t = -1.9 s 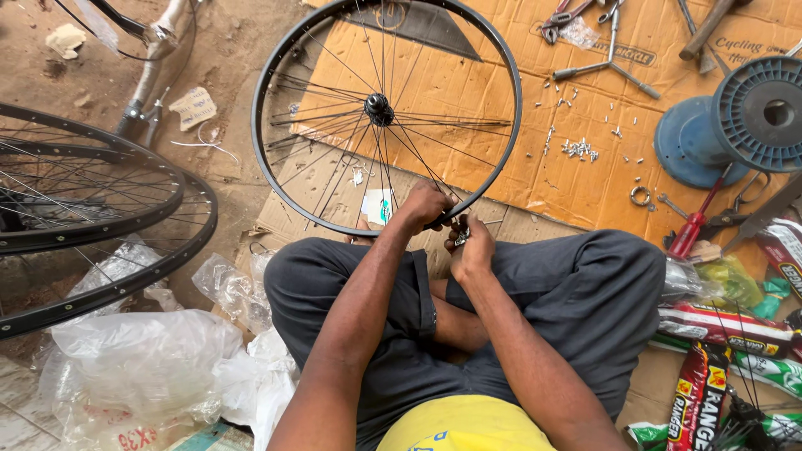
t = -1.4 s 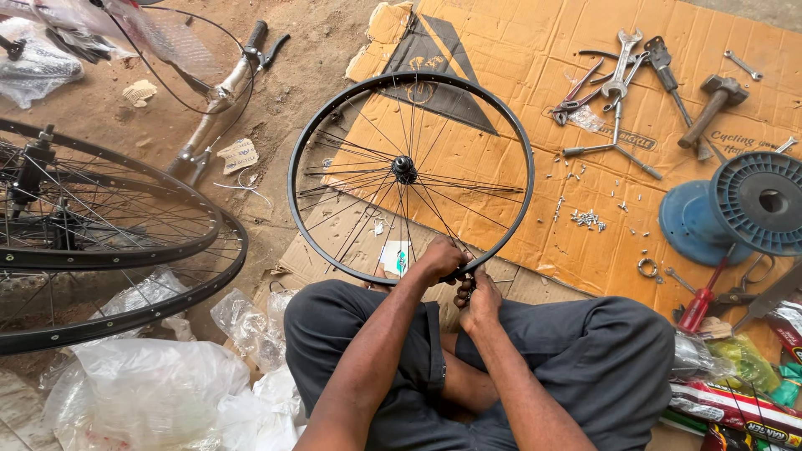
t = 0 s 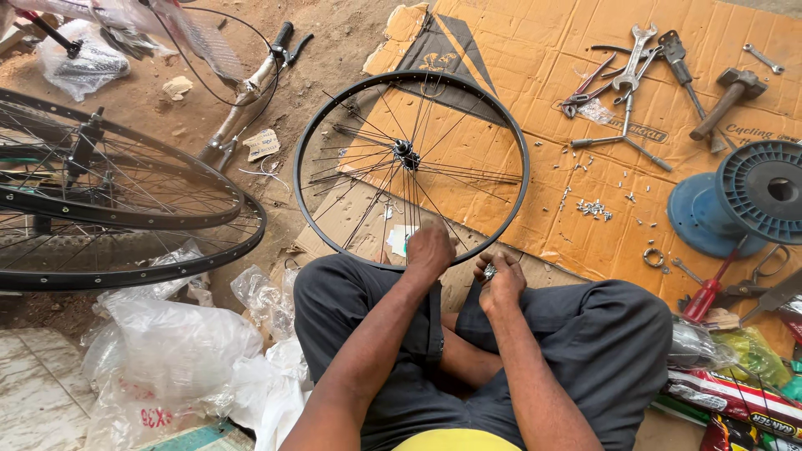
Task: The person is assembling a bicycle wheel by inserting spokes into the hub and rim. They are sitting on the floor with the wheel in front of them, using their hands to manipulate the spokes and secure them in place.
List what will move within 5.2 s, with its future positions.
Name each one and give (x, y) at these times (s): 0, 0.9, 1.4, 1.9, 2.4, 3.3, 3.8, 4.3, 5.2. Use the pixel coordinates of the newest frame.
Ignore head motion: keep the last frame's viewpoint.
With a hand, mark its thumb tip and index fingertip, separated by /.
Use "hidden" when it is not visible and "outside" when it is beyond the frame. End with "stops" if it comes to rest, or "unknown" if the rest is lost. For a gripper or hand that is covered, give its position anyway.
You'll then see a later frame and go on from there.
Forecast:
left hand: (452, 242)/(435, 230) (466, 235)/(459, 236) (469, 234)/(460, 230) (468, 223)/(462, 229) (475, 227)/(468, 232) (472, 231)/(461, 229) (472, 227)/(469, 238) stops
right hand: (499, 255)/(499, 254) (480, 249)/(481, 250) (480, 245)/(483, 247) (484, 247)/(485, 243) (483, 247)/(484, 243) (477, 247)/(478, 244) (476, 248)/(476, 245) (479, 249)/(477, 244) (483, 245)/(482, 242)

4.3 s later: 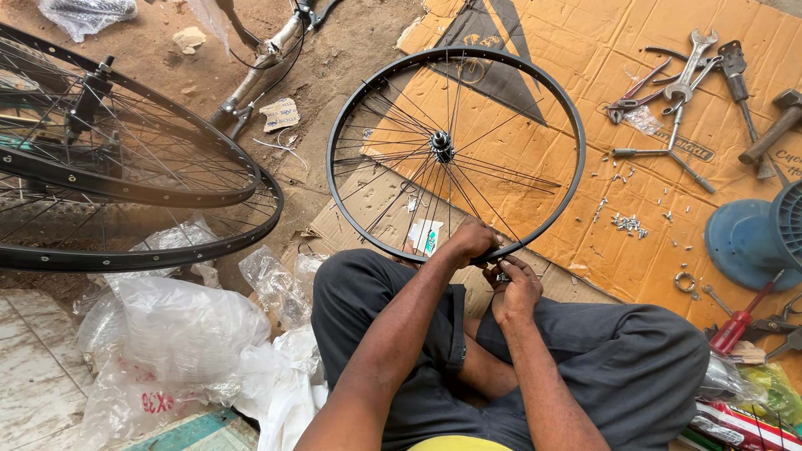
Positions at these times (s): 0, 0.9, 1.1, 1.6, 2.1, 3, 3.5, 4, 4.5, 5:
partly laced black bicycle wheel: (452, 153) (452, 155) (452, 155) (453, 157) (453, 157) (452, 159) (443, 155) stops
handful of silver spoke nipples: (503, 278) (504, 280) (496, 277) (503, 282) hidden hidden hidden hidden hidden (525, 276)
left hand: (503, 236)/(499, 246) (501, 237)/(498, 248) (503, 238)/(498, 250) (503, 239)/(497, 252) (502, 241)/(496, 253) (486, 244)/(485, 248) (443, 211)/(430, 203) (460, 199)/(450, 190) (460, 174)/(451, 179) (473, 205)/(476, 212)
right hand: (508, 263)/(507, 257) (512, 259)/(510, 256) (511, 255)/(506, 255) (512, 258)/(511, 255) (509, 256)/(501, 258) (507, 262)/(501, 265) (529, 250)/(528, 250) (454, 136)/(448, 140) (503, 148)/(499, 154) (531, 265)/(524, 259)

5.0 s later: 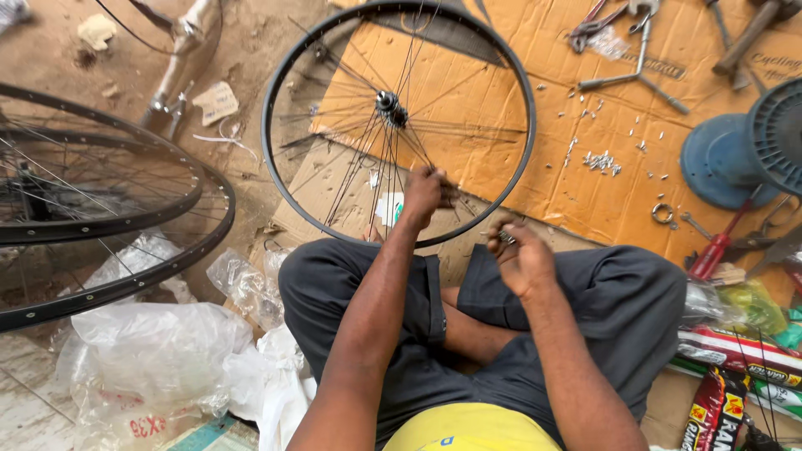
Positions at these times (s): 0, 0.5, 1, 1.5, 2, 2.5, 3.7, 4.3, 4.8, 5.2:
partly laced black bicycle wheel: (397, 118) (424, 145) (419, 133) (419, 126) (424, 131) (422, 131) (425, 141) (417, 134) stops
handful of silver spoke nipples: (506, 238) (515, 250) (497, 253) hidden hidden hidden hidden hidden hidden hidden
left hand: (444, 170)/(448, 176) (470, 239)/(461, 243) (479, 215)/(467, 218) (478, 216)/(473, 212) (485, 206)/(479, 212) (484, 207)/(477, 214) (480, 220)/(471, 223) (488, 223)/(484, 227) (487, 215)/(473, 227) (488, 225)/(484, 228)
right hand: (511, 225)/(503, 221) (520, 241)/(515, 232) (497, 231)/(497, 230) (495, 240)/(495, 233) (486, 237)/(493, 232) (487, 235)/(495, 232) (484, 243)/(489, 241) (487, 234)/(493, 230) stops

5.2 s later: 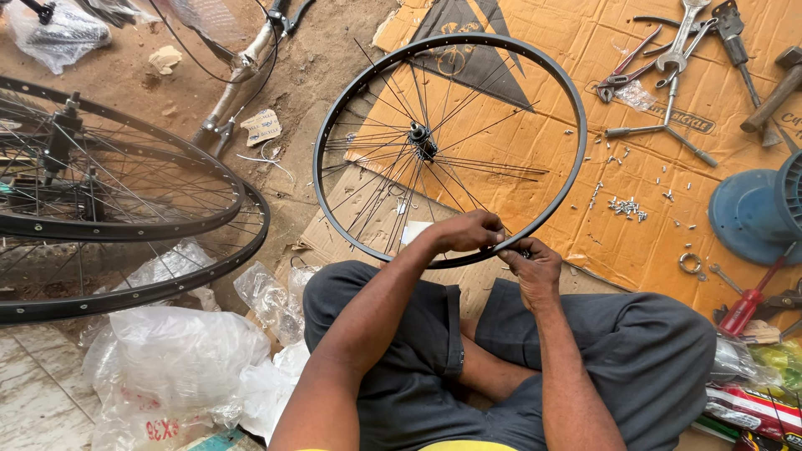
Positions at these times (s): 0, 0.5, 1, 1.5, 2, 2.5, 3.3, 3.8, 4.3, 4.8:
handful of silver spoke nipples: hidden hidden (559, 267) (553, 273) (518, 281) (522, 274) (529, 263) (537, 264) hidden hidden
left hand: (510, 243)/(506, 246) (507, 232)/(491, 241) (508, 251)/(502, 256) (495, 252)/(478, 262) (499, 219)/(491, 225) (505, 237)/(500, 235) (509, 233)/(501, 232) (506, 238)/(498, 236) (504, 243)/(496, 257) (513, 249)/(503, 253)
right hand: (504, 253)/(508, 247) (506, 255)/(508, 250) (573, 255)/(569, 244) (556, 250)/(558, 246) (518, 265)/(516, 262) (518, 254)/(524, 251) (511, 256)/(513, 255) (512, 256)/(522, 255) (508, 260)/(511, 256) (510, 260)/(511, 259)

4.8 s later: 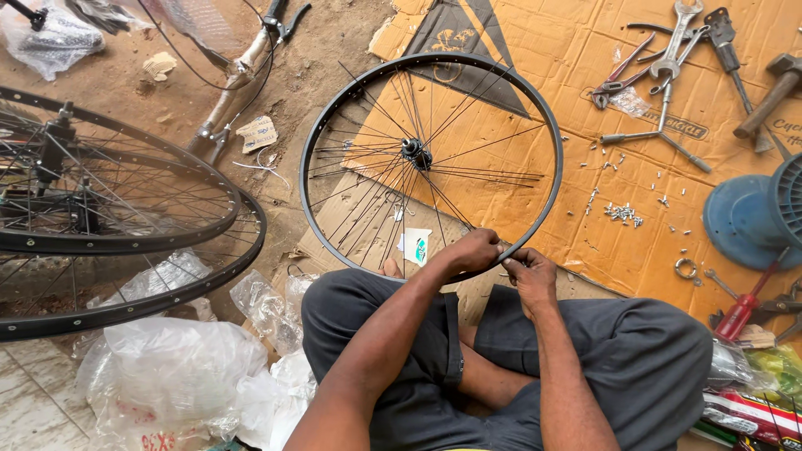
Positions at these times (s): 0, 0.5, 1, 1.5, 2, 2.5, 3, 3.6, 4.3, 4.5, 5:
partly laced black bicycle wheel: (429, 163) (432, 168) (432, 169) (430, 164) (426, 167) (424, 158) (457, 140) (463, 162) stops
left hand: (508, 249)/(498, 254) (507, 239)/(494, 249) (513, 244)/(506, 254) (512, 245)/(504, 250) (508, 245)/(498, 254) (500, 256)/(492, 249) (467, 256)/(465, 259) (450, 276)/(452, 277) (454, 288)/(448, 288) (473, 215)/(459, 226) (474, 204)/(461, 199)
right hand: (505, 261)/(506, 260) (513, 257)/(512, 254) (516, 258)/(515, 253) (515, 256)/(515, 252) (547, 231)/(547, 234) (464, 170)/(468, 165) (490, 196)/(511, 191) (456, 235)/(454, 221) (504, 150)/(509, 151) (486, 202)/(497, 203) (471, 144)/(473, 152)

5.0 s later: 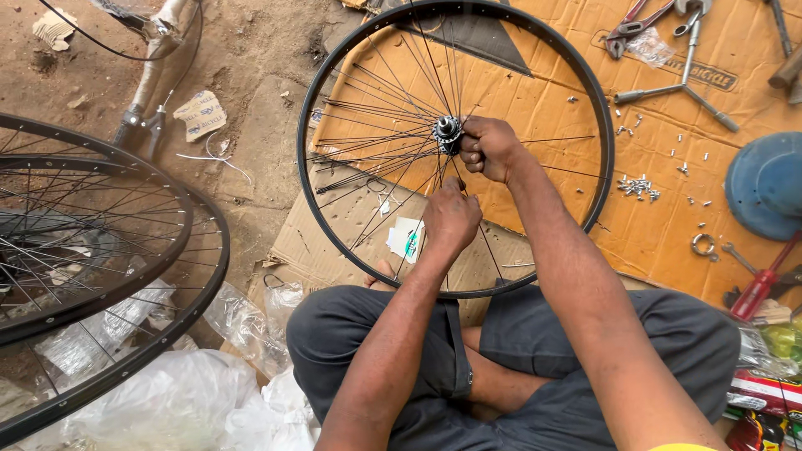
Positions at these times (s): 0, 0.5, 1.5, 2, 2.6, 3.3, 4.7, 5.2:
partly laced black bicycle wheel: (454, 143) (454, 144) (462, 168) (467, 162) (471, 163) (473, 162) (474, 165) (469, 160)
handful of silver spoke nipples: hidden hidden (530, 294) (565, 315) (557, 315) (555, 317) (563, 301) (561, 289)
left hand: (475, 196)/(458, 190) (478, 196)/(463, 190) (506, 276)/(500, 277) (535, 261)/(529, 262) (538, 257)/(530, 257) (539, 251)/(531, 252) (541, 257)/(531, 261) (530, 251)/(512, 248)
right hand: (466, 119)/(469, 130) (473, 111)/(480, 116) (557, 267)/(548, 279) (580, 295)/(576, 288) (566, 294)/(566, 285) (560, 292)/(555, 286) (535, 288)/(543, 285) (530, 285)/(542, 285)

